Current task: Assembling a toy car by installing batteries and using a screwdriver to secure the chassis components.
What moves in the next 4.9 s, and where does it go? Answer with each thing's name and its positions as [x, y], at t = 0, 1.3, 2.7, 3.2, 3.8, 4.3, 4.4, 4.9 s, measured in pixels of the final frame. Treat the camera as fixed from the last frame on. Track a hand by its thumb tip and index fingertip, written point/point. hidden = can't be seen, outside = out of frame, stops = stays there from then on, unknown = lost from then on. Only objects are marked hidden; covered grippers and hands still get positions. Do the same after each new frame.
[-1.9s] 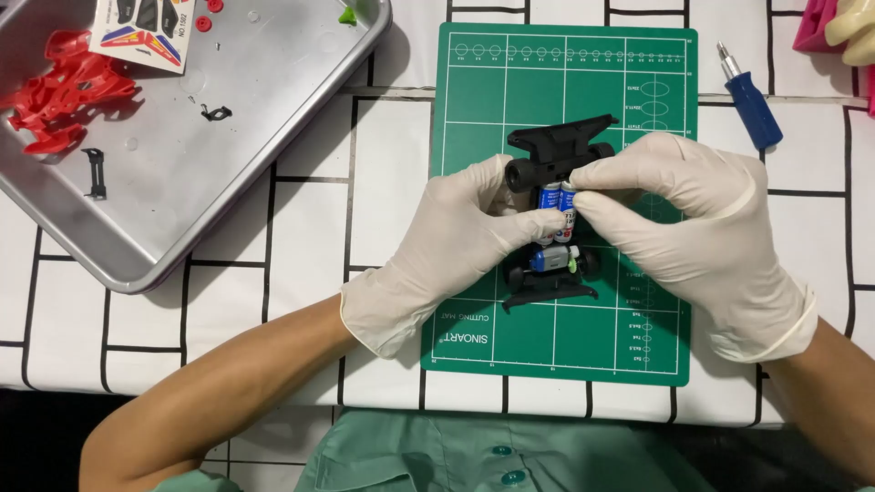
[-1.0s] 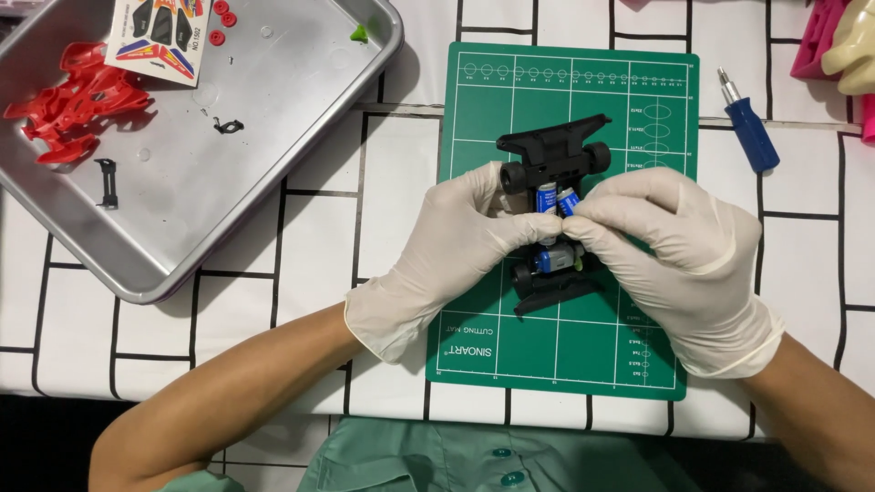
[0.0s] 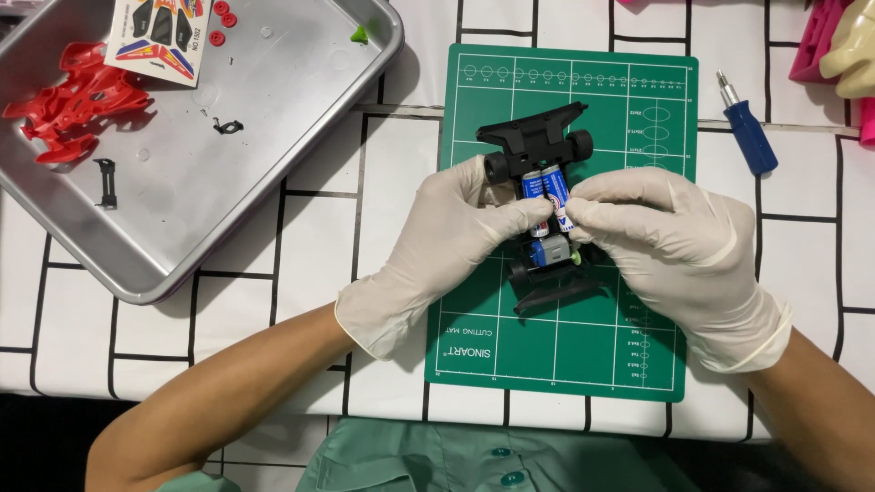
black toy car chassis: [544, 204] [539, 200] [535, 197] [528, 191] [525, 182] [523, 182] [522, 181] [548, 201]
blue and white AA battery: [558, 198] [551, 191] [547, 187] [538, 182] [534, 176] [534, 174] [533, 174] [557, 206]
left hand: [548, 208]/[545, 178] [545, 196]/[544, 174] [551, 227]/[511, 152] [547, 217]/[501, 145] [541, 214]/[500, 134] [537, 211]/[502, 133] [535, 214]/[501, 137] [552, 240]/[532, 164]
right hand: [576, 211]/[571, 211] [580, 195]/[567, 203] [598, 204]/[573, 218] [596, 207]/[565, 216] [596, 203]/[560, 209] [611, 199]/[560, 206] [608, 201]/[560, 207] [548, 219]/[553, 183]

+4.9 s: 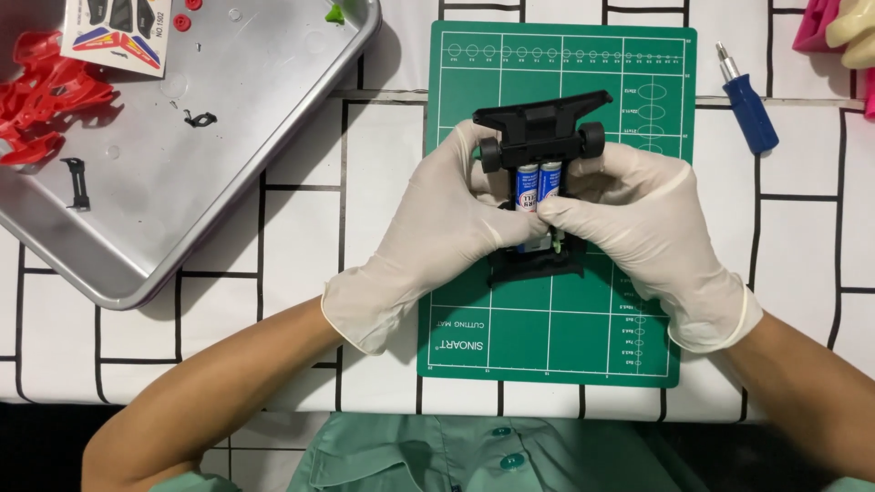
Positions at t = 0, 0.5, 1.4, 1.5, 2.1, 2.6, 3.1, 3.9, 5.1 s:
black toy car chassis: [539, 189] [559, 186] [571, 169] [565, 167] [558, 164] [552, 165] [544, 165] [543, 167] [538, 161]
blue and white AA battery: [548, 193] [569, 189] [578, 171] [574, 168] [568, 161] [564, 162] [555, 157] [554, 164] [550, 157]
left hand: [543, 231]/[521, 150] [558, 230]/[523, 125] [573, 235]/[532, 218] [571, 238]/[535, 209] [571, 228]/[534, 206] [560, 224]/[529, 202] [552, 217]/[523, 204] [554, 217]/[527, 195] [550, 213]/[519, 194]
right hand: [540, 207]/[544, 168] [544, 200]/[549, 142] [561, 170]/[563, 133] [545, 166]/[559, 125] [542, 177]/[550, 122] [550, 207]/[559, 85] [551, 190]/[604, 71] [554, 190]/[559, 117] [547, 188]/[554, 112]

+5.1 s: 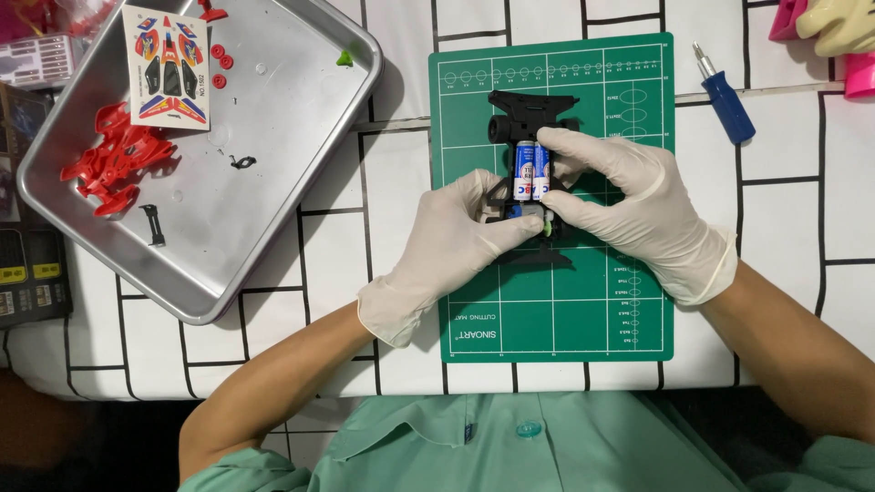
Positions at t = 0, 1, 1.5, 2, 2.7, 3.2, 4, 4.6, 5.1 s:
black toy car chassis: [530, 176] [534, 180] [534, 178] [534, 179] [532, 180] [532, 186] stops
blue and white AA battery: [541, 171] [545, 178] [550, 175] [549, 175] [542, 184] [541, 188] stops
left hand: [544, 221]/[517, 205] [530, 197]/[526, 208] [525, 198]/[514, 210] [524, 198]/[514, 213] [522, 203]/[513, 212] [526, 213]/[518, 213] [531, 223]/[520, 211] stops
right hand: [542, 197]/[542, 133] [546, 204]/[545, 137] [549, 200]/[555, 135] [552, 196]/[561, 137] [543, 206]/[546, 153] [551, 199]/[549, 157] [550, 182]/[576, 174] [543, 197]/[566, 173] [543, 193]/[551, 181]

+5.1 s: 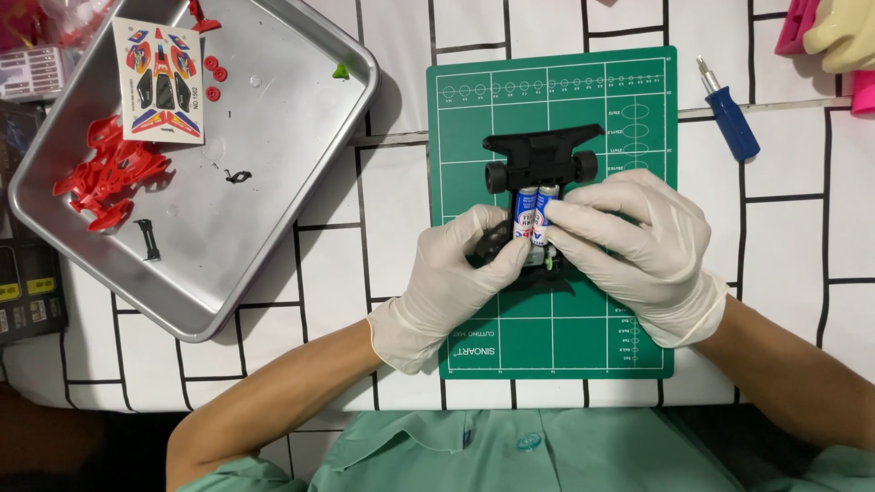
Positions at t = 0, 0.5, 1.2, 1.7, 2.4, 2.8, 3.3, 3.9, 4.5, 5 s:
black toy car chassis: [536, 209] [529, 203] [525, 197] [522, 194] [520, 194] [523, 195] [525, 194] [530, 197] [528, 196] [524, 192]
blue and white AA battery: [544, 216] [538, 201] [532, 191] [529, 188] [527, 187] [531, 190] [532, 192] [538, 197] [535, 194] [531, 186]
left hand: [527, 245]/[516, 234] [521, 233]/[509, 224] [517, 219]/[507, 229] [515, 216]/[508, 226] [516, 214]/[509, 224] [517, 216]/[508, 224] [517, 221]/[510, 220] [520, 230]/[511, 216] [516, 225]/[511, 222] [514, 218]/[511, 219]
right hand: [543, 217]/[551, 206] [537, 211]/[545, 189] [532, 209]/[542, 184] [534, 207]/[536, 190] [534, 206]/[537, 199] [538, 207]/[537, 199] [553, 197]/[543, 193] [551, 207]/[551, 194] [534, 202]/[541, 191] [533, 202]/[539, 194]

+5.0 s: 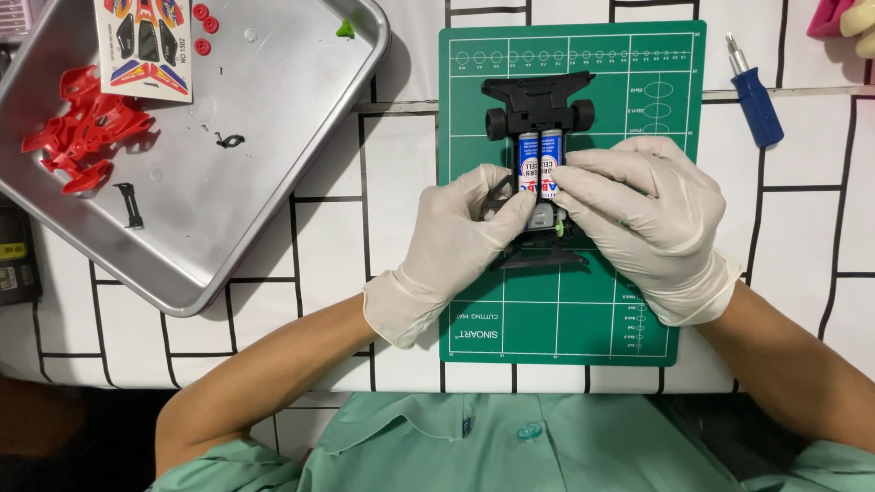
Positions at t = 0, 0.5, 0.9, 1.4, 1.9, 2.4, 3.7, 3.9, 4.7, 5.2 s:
blue and white AA battery: [551, 163] [548, 160] [554, 166] [557, 172] [558, 179] [567, 180] [608, 186] [600, 192] [554, 182] [549, 177]
left hand: [529, 197]/[524, 199] [529, 195]/[523, 199] [530, 198]/[527, 194] [537, 201]/[535, 159] [546, 195]/[541, 156] [542, 189]/[530, 133] [535, 200]/[501, 126] [533, 198]/[500, 123] [537, 199]/[504, 125] [533, 195]/[497, 124]
right hand: [552, 181]/[560, 172] [550, 178]/[558, 169] [553, 182]/[569, 164] [557, 192]/[572, 148] [548, 208]/[567, 172] [570, 188]/[579, 166] [610, 192]/[636, 188] [599, 201]/[621, 202] [559, 220]/[560, 210] [556, 202]/[564, 198]

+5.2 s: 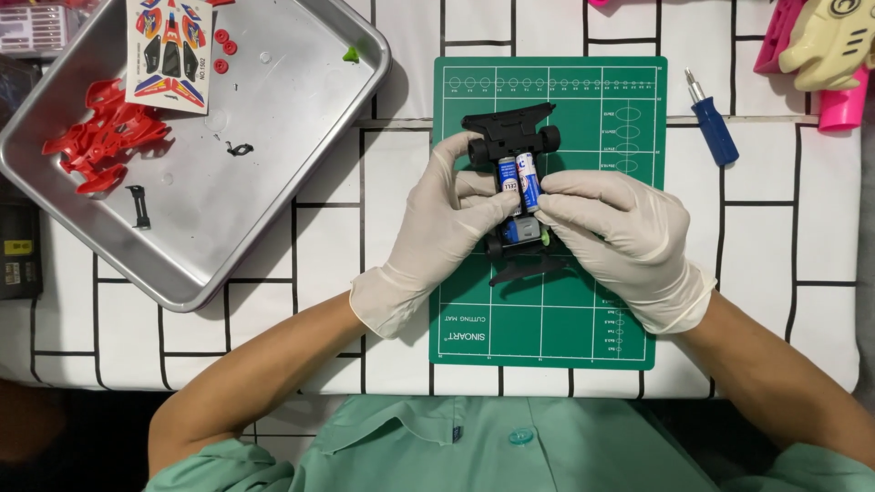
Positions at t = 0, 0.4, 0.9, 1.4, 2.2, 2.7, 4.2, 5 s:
black toy car chassis: [517, 189] [517, 188] [517, 189] [512, 185] [510, 194] [517, 200] [531, 211] [528, 210]
blue and white AA battery: [529, 182] [527, 183] [526, 185] [521, 179] [518, 193] [527, 199] [541, 212] [537, 210]
left hand: [516, 199]/[484, 138] [516, 199]/[481, 139] [517, 198]/[488, 140] [510, 187]/[486, 126] [525, 202]/[514, 176] [535, 208]/[522, 188] [558, 223]/[539, 196] [556, 221]/[532, 200]
right hand: [536, 204]/[542, 200] [542, 200]/[538, 203] [552, 189]/[532, 200] [553, 208]/[532, 200] [562, 210]/[547, 207] [575, 173]/[562, 138] [543, 177]/[550, 147] [530, 189]/[546, 145]

